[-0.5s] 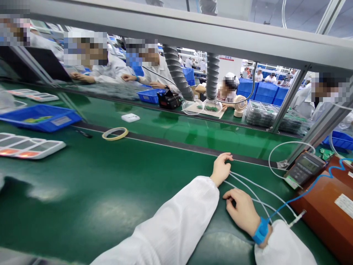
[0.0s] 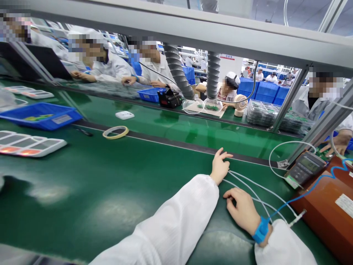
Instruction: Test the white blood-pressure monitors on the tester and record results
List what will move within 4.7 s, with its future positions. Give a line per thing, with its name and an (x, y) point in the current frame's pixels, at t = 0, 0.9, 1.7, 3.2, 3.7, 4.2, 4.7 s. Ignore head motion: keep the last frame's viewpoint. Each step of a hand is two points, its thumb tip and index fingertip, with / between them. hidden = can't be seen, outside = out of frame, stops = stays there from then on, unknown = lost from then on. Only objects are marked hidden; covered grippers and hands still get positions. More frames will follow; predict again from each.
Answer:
white and orange blood-pressure monitor: (44, 147) (44, 147) (44, 147) (44, 147) (44, 147) (44, 147) (157, 170)
left hand: (226, 164)/(233, 157) (239, 166)/(244, 159) (240, 171)/(245, 173) unknown
right hand: (231, 200)/(224, 200) (238, 186)/(245, 170) (232, 197)/(231, 181) unknown

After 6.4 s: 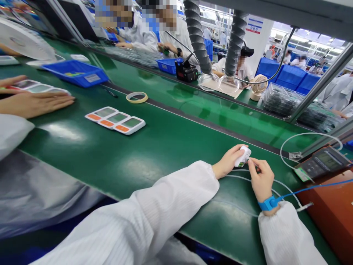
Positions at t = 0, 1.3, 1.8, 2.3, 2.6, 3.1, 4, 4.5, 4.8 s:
white and orange blood-pressure monitor: (243, 156) (245, 158) (245, 158) (246, 159) (246, 159) (246, 158) (242, 153) (253, 154) (252, 154)
left hand: (246, 150)/(249, 148) (248, 153)/(250, 150) (248, 154)/(251, 151) (249, 155)/(251, 150) (249, 155)/(252, 150) (249, 155)/(252, 149) (246, 152)/(241, 140) (252, 162)/(252, 155) (253, 161)/(252, 158)
right hand: (251, 161)/(248, 160) (250, 162)/(248, 163) (250, 163)/(247, 164) (249, 163)/(247, 165) (249, 163)/(247, 166) (250, 162)/(249, 165) (248, 165)/(252, 157) (257, 160)/(257, 152) (256, 160)/(256, 152)

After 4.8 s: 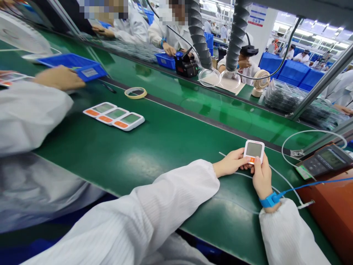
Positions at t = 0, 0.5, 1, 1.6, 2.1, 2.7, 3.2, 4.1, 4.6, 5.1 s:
white and orange blood-pressure monitor: (254, 152) (253, 152) (253, 152) (253, 152) (253, 152) (253, 151) (253, 151) (269, 149) stops
white and orange blood-pressure monitor: (129, 121) (129, 121) (129, 121) (129, 121) (129, 121) (129, 121) (129, 121) (129, 121) (133, 121) (198, 134)
thin white air tube: (223, 155) (223, 155) (223, 155) (223, 155) (223, 155) (223, 155) (223, 155) (238, 163) (240, 154) (242, 159)
left hand: (254, 159)/(253, 156) (254, 159)/(252, 156) (254, 159)/(252, 155) (254, 159)/(252, 155) (254, 159)/(252, 155) (254, 160)/(252, 154) (254, 159)/(253, 153) (232, 146)/(235, 146) (160, 126)/(150, 117) (202, 135)/(199, 125)
right hand: (257, 157)/(257, 149) (256, 157)/(255, 149) (256, 157)/(256, 149) (256, 157)/(256, 149) (256, 157)/(256, 149) (256, 157)/(256, 149) (257, 156)/(258, 148) (243, 165)/(238, 164) (249, 166)/(238, 157) (243, 162)/(240, 157)

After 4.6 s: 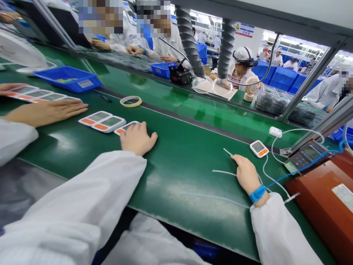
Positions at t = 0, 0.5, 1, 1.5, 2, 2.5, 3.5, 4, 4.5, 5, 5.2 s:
white and orange blood-pressure monitor: (127, 128) (190, 137) (233, 150) (232, 152) (233, 153) (233, 154) (234, 154) (235, 154) (231, 150) (239, 152) (240, 152)
thin white air tube: (232, 155) (233, 160) (264, 178) (263, 179) (263, 179) (263, 179) (262, 179) (262, 179) (260, 171) stops
left hand: (154, 133)/(144, 124) (195, 139)/(192, 130) (237, 145)/(242, 142) (239, 148)/(243, 145) (241, 150)/(245, 147) (241, 150)/(245, 147) (241, 151)/(245, 148) (241, 152)/(245, 148) (239, 149)/(235, 143) (244, 160)/(244, 147) (244, 160)/(244, 147)
right hand: (241, 166)/(230, 158) (235, 163)/(233, 158) (242, 157)/(240, 157) (244, 158)/(242, 156) (243, 159)/(241, 159) (243, 159)/(241, 161) (242, 160)/(241, 162) (242, 160)/(241, 163) (238, 161)/(245, 149) (248, 158)/(250, 148) (247, 157)/(250, 147)

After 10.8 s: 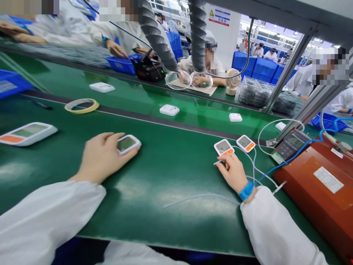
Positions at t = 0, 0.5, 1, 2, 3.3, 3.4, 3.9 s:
white and orange blood-pressure monitor: (127, 144) (206, 154) (207, 161) (209, 161) stops
left hand: (138, 143)/(126, 136) (206, 147)/(211, 139) (215, 152)/(223, 150) (218, 152)/(225, 151) stops
right hand: (220, 162)/(217, 160) (229, 156)/(228, 155) (224, 161)/(223, 162) stops

